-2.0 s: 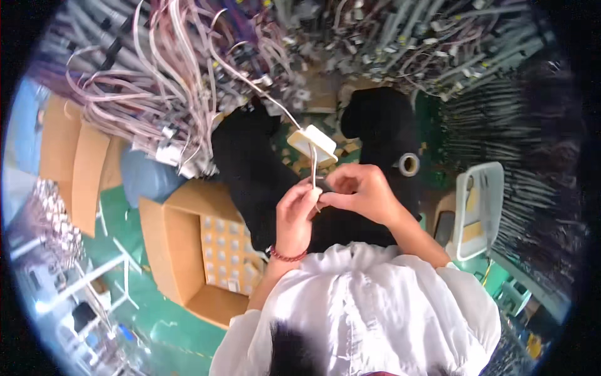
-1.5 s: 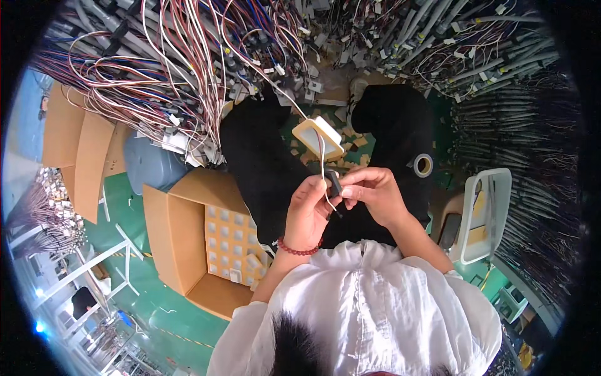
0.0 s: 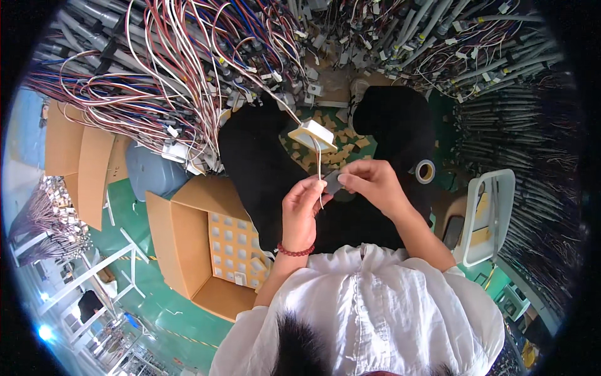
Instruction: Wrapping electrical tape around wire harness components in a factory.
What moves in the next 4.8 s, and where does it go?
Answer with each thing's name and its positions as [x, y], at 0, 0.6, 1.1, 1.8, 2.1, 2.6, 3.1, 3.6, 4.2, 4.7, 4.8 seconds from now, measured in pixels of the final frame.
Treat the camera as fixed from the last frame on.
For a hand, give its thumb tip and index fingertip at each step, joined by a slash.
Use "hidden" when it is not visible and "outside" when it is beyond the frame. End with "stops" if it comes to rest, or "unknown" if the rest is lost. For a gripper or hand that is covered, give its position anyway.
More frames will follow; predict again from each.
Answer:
white plastic housing with yellow rim: [314, 136] [305, 136] [309, 135] [326, 135] [324, 139] [323, 146] [330, 162] [330, 201] [334, 224] [339, 222] [341, 222]
small gray foam pad: [332, 182] [317, 167] [321, 168] [334, 173] [336, 175] [342, 178] hidden hidden hidden hidden hidden
red and white harness wire: [277, 98] [269, 101] [273, 98] [283, 96] [281, 98] [279, 104] [276, 123] [312, 107] [335, 114] [373, 92] [374, 91]
left hand: [316, 185]/[321, 181] [320, 183]/[325, 179] [322, 182]/[329, 182] [332, 190]/[338, 187] [339, 191]/[340, 184] [295, 176]/[295, 166] [337, 172]/[324, 148] [327, 202]/[308, 160] [337, 221]/[305, 169] [340, 212]/[329, 169] [342, 213]/[330, 168]
right hand: [345, 178]/[343, 177] [331, 163]/[329, 167] [336, 165]/[332, 167] [349, 165]/[322, 171] [346, 170]/[326, 179] [347, 172]/[339, 184] [343, 177]/[344, 174] [348, 186]/[345, 174] [335, 208]/[327, 199] [341, 197]/[340, 190] [343, 196]/[343, 189]

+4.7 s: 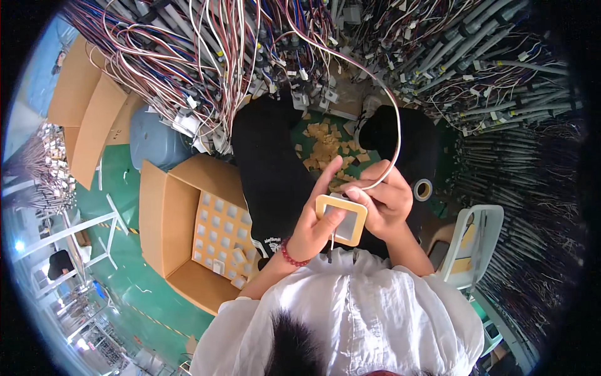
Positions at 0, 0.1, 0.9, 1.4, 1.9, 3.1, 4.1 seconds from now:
white plastic housing with yellow rim: [340, 219] [342, 220] [336, 186] [345, 199] [333, 204] [331, 235] [328, 222]
gray electrical tape roll: [423, 190] [423, 190] [423, 190] [411, 190] [369, 219] [360, 227] [372, 230]
red and white harness wire: [393, 105] [395, 104] [333, 101] [352, 112] [343, 119] [366, 125] [375, 122]
left hand: [344, 209]/[337, 168] [346, 210]/[339, 168] [312, 168]/[330, 154] [351, 205]/[358, 193] [350, 208]/[350, 203] [338, 242]/[337, 150] [323, 213]/[325, 191]
right hand: [348, 194]/[348, 187] [349, 194]/[351, 187] [374, 197]/[370, 193] [403, 207]/[415, 177] [362, 239]/[362, 204] [367, 252]/[341, 222] [379, 254]/[352, 222]

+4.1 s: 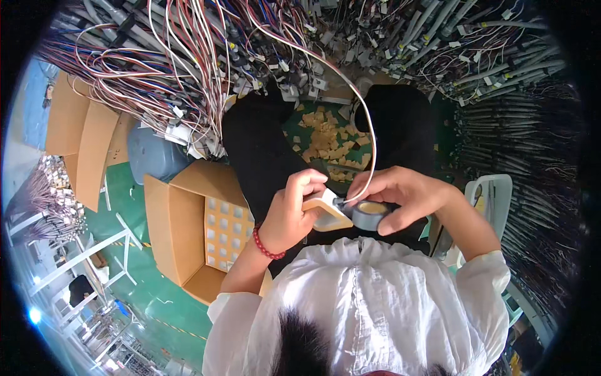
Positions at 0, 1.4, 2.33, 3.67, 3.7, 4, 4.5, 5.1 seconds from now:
white plastic housing with yellow rim: [327, 211] [317, 214] [316, 222] [322, 217] [321, 217] [317, 214] [312, 156] hidden
gray electrical tape roll: [371, 214] [360, 204] [355, 202] [337, 178] [336, 177] [341, 186] [422, 238] [424, 186]
red and white harness wire: [362, 102] [352, 105] [341, 112] [342, 112] [341, 112] [347, 98] [355, 62] hidden
left hand: [321, 201]/[320, 179] [325, 207]/[310, 205] [316, 209]/[309, 206] [323, 207]/[315, 202] [325, 208]/[315, 202] [321, 203]/[311, 199] [305, 159]/[299, 161] [247, 85]/[236, 78]
right hand: [381, 238]/[349, 208] [368, 225]/[346, 192] [357, 225]/[340, 197] [389, 167]/[364, 148] [380, 172]/[360, 149] [348, 205]/[330, 191] [408, 232]/[405, 241] [410, 160]/[406, 145]

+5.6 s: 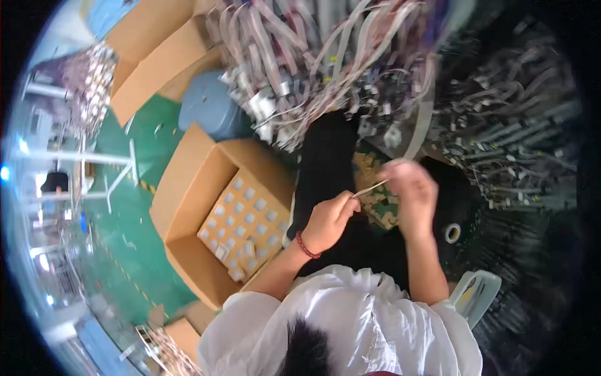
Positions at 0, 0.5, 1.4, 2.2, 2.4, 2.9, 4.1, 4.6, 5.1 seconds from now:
white plastic housing with yellow rim: hidden hidden [309, 217] [346, 227] [343, 232] [347, 230] [396, 206] [409, 167] [415, 176]
red and white harness wire: [420, 136] [404, 144] [414, 134] [472, 167] [465, 169] [482, 177] [429, 158] [412, 124] [423, 131]
left hand: [356, 203]/[353, 207] [319, 225]/[332, 220] [304, 225]/[302, 191] [340, 232]/[349, 209] [339, 235]/[353, 212] [344, 231]/[352, 203] [362, 221]/[362, 221] [370, 228]/[375, 231] [350, 194]/[391, 197]
right hand: [402, 170]/[391, 169] [349, 207]/[347, 210] [339, 210]/[342, 198] [374, 227]/[377, 219] [374, 226]/[380, 215] [382, 227]/[376, 227] [402, 219]/[410, 183] [390, 211]/[383, 206] [383, 214]/[380, 210]

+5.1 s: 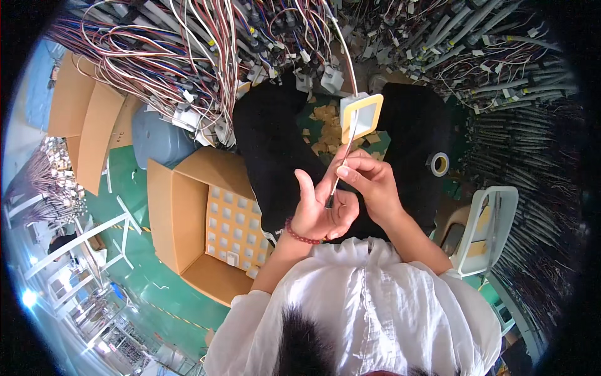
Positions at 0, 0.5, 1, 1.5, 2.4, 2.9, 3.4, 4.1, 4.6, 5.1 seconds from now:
white plastic housing with yellow rim: [362, 116] [371, 118] [368, 119] [320, 126] [329, 131] [332, 117] [338, 121] [382, 123] [346, 127] [355, 120]
small gray foam pad: hidden hidden hidden hidden [490, 221] [490, 221] [477, 211] [386, 167] [347, 178] [359, 161]
red and white harness wire: [348, 61] [360, 62] [357, 62] [307, 71] [296, 68] [305, 44] [310, 53] [359, 53] [339, 55] [339, 53]
left hand: [290, 169]/[346, 150] [319, 179]/[344, 158] [319, 180]/[346, 160] [297, 208]/[308, 175] [302, 172]/[295, 170] [312, 158]/[313, 162] [325, 161]/[334, 159] [357, 167]/[367, 172] [334, 178]/[341, 177] [341, 174]/[348, 172]
right hand: [340, 173]/[336, 169] [343, 172]/[340, 165] [342, 174]/[339, 165] [330, 179]/[304, 173] [323, 186]/[331, 178] [465, 171]/[468, 157] [476, 209]/[480, 209] [401, 180]/[406, 169] [355, 178]/[352, 176] [359, 172]/[362, 173]

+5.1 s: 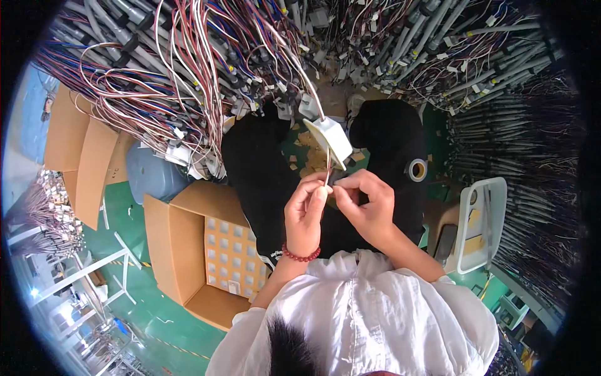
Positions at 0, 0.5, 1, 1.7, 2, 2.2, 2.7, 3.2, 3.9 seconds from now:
white plastic housing with yellow rim: [329, 142] [302, 139] [323, 127] [312, 129] [308, 134] [324, 134] [320, 135] [328, 166] [321, 221]
small gray foam pad: [337, 179] [367, 199] [329, 171] [319, 174] [317, 177] [324, 182] [334, 169] hidden hidden
red and white harness wire: [308, 83] [290, 89] [298, 84] [290, 82] [282, 83] [299, 80] [291, 82] [282, 117] [337, 105]
left hand: [321, 192]/[329, 190] [308, 179]/[314, 175] [312, 186]/[322, 187] [312, 187]/[322, 189] [313, 189]/[324, 192] [316, 193]/[327, 197] [322, 197]/[319, 195] [332, 176]/[315, 147] [320, 218]/[292, 171]
right hand: [338, 189]/[340, 189] [385, 190]/[377, 187] [342, 165]/[337, 165] [336, 169]/[332, 168] [340, 168]/[325, 170] [339, 174]/[315, 170] [331, 168]/[321, 170] [337, 177]/[341, 172] [317, 204]/[311, 199]

